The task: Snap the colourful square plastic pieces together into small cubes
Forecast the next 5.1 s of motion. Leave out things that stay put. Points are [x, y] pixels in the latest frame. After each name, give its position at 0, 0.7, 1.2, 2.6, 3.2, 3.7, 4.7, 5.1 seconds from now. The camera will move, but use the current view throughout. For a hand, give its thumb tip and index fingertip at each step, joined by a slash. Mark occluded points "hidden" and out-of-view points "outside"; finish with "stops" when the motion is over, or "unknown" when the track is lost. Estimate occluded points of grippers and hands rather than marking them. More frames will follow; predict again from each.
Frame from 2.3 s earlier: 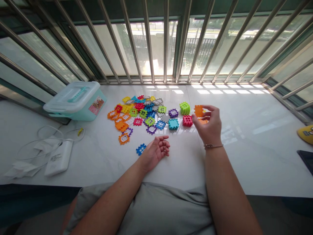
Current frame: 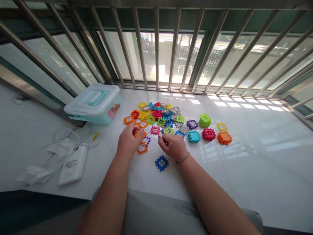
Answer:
solid orange square piece: [138, 133] [142, 135] [143, 133] [161, 134] [161, 134] [162, 137] [158, 131] [157, 130]
left hand: [144, 130]/[140, 132] [146, 135]/[143, 132] [149, 134]/[145, 134] [165, 142]/[159, 132] [163, 138]/[158, 131] [167, 145]/[164, 132] [159, 131]/[153, 126] [157, 130]/[152, 126]
right hand: [160, 137]/[166, 145] [157, 141]/[164, 149] [157, 141]/[164, 148] [162, 131]/[161, 135] [161, 130]/[162, 137] [162, 130]/[162, 138] [161, 130]/[159, 135] [158, 133]/[158, 133]

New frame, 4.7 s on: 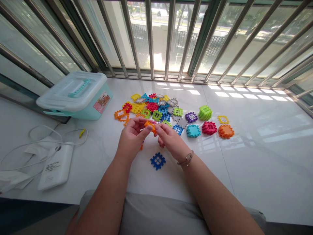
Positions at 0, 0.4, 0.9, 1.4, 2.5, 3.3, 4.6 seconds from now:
solid orange square piece: [151, 127] [150, 125] [150, 125] [150, 127] [156, 132] [152, 129] [228, 129]
left hand: [152, 127]/[146, 122] [150, 126]/[145, 122] [150, 126]/[145, 122] [146, 123]/[145, 122] [153, 126]/[158, 129] [148, 123]/[149, 124] [155, 132]/[152, 124]
right hand: [155, 126]/[153, 131] [151, 129]/[151, 129] [153, 128]/[153, 130] [151, 130]/[153, 131] [151, 138]/[156, 135] [152, 137]/[156, 130] [224, 130]/[237, 123]

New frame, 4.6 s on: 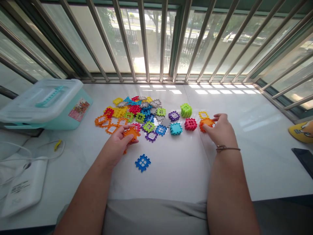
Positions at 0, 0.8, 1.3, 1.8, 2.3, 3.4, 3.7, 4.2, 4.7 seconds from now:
solid orange square piece: [131, 134] [138, 134] [140, 139] [166, 119] [208, 119] [206, 123] stops
dark blue square window piece: [143, 163] [143, 163] [143, 163] [143, 163] [143, 163] [143, 163] [143, 163] [143, 163] [141, 151]
left hand: [136, 134]/[134, 126] [138, 135]/[139, 128] [141, 138]/[144, 130] [136, 136]/[140, 127] [134, 131]/[134, 129] [136, 131]/[136, 132] [136, 131]/[136, 132] [136, 132]/[134, 129] [130, 133]/[121, 124]
right hand: [203, 125]/[214, 117] [141, 148]/[141, 139] [140, 147]/[140, 137] [165, 128]/[171, 121] [206, 122]/[215, 116] [202, 126]/[212, 119] [202, 123]/[213, 117] [169, 126]/[170, 126] [140, 155]/[140, 151]

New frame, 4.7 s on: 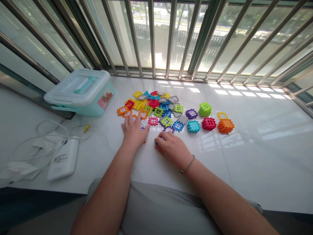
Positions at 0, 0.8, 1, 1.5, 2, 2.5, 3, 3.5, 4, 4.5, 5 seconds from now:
dark blue square window piece: [158, 144] [158, 138] [162, 139] [162, 140] [163, 148] [158, 151] [156, 149] [158, 154] [174, 159] [174, 156] [179, 152]
blue square window piece: [178, 126] [178, 126] [178, 126] [174, 132] [172, 139] [166, 140] [175, 147] [181, 142] [208, 145] [218, 145] [218, 145]
purple square frame piece: [168, 130] [168, 130] [168, 130] [168, 130] [162, 129] [154, 127] [153, 128] stops
solid grey square piece: [183, 119] [183, 119] [183, 119] [183, 125] [174, 129] [168, 130] [162, 128] stops
left hand: [148, 125]/[140, 116] [153, 129]/[154, 128] [158, 136]/[162, 135] [160, 140]/[159, 141] [166, 143]/[169, 141] [162, 140]/[168, 134] [157, 135]/[162, 131] [164, 151]/[160, 150] [173, 155]/[171, 154] [172, 149]/[170, 151] [171, 148]/[170, 150]
right hand: [158, 146]/[157, 143] [158, 143]/[161, 139] [165, 140]/[162, 136] [171, 136]/[171, 132] [168, 143]/[171, 142] [168, 147]/[169, 147] [174, 154]/[177, 150] [185, 151]/[183, 147] [206, 142]/[211, 149] [178, 158]/[184, 149] [176, 152]/[185, 149]

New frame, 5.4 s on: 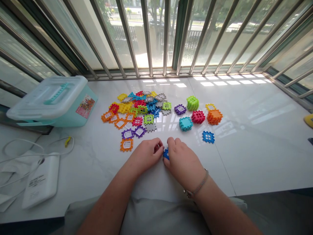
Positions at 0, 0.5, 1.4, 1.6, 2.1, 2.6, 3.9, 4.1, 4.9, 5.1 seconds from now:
dark blue square window piece: [167, 154] [210, 134] [195, 137] [190, 138] [186, 139] [185, 136] stops
blue square window piece: [208, 137] [208, 137] [195, 139] [190, 140] [186, 140] [185, 138] stops
right hand: [168, 156]/[168, 149] [207, 133]/[218, 128] [194, 141]/[198, 134] [189, 141]/[191, 134] [185, 142]/[185, 133] [183, 139]/[185, 130] stops

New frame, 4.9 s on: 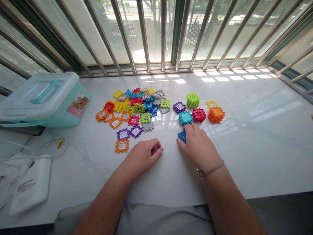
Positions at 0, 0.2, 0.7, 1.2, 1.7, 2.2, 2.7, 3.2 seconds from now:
right hand: [180, 138]/[184, 132] [180, 139]/[184, 132] [180, 138]/[184, 132] [180, 138]/[184, 132] [180, 138]/[184, 132] [179, 134]/[183, 130] [177, 131]/[182, 138] [177, 130]/[186, 139]

